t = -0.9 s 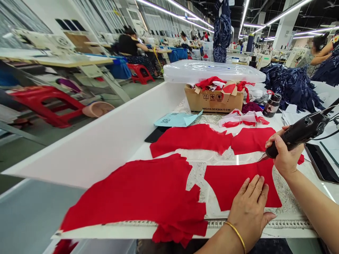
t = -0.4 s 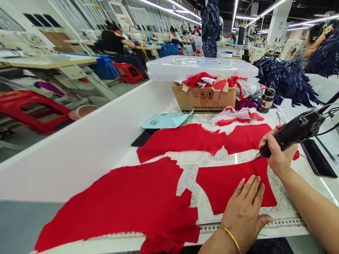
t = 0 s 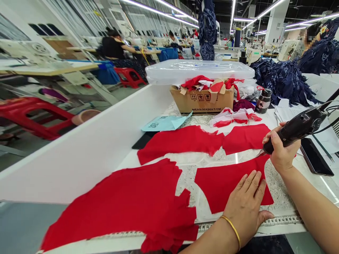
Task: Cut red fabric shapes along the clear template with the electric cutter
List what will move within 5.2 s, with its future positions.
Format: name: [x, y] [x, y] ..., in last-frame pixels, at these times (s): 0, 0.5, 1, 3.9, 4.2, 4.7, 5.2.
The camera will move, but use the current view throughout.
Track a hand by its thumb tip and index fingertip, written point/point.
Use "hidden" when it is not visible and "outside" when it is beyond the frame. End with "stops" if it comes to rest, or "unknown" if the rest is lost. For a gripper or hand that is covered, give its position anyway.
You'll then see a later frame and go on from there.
black electric cutter: [297, 129] [297, 128] [303, 124] [301, 137] stops
red fabric panel: [225, 183] [225, 183] [225, 183] outside [132, 217] [99, 244] [105, 226]
left hand: [273, 212]/[264, 181] [276, 211]/[266, 181] [274, 211]/[266, 181] outside [81, 211]/[101, 205] [57, 238]/[87, 220] [129, 205]/[137, 192]
right hand: [270, 131]/[280, 127] [271, 130]/[281, 128] [279, 124]/[290, 124] [223, 176]/[228, 178] [202, 167]/[214, 157] [190, 234]/[182, 234] [246, 179]/[238, 179]

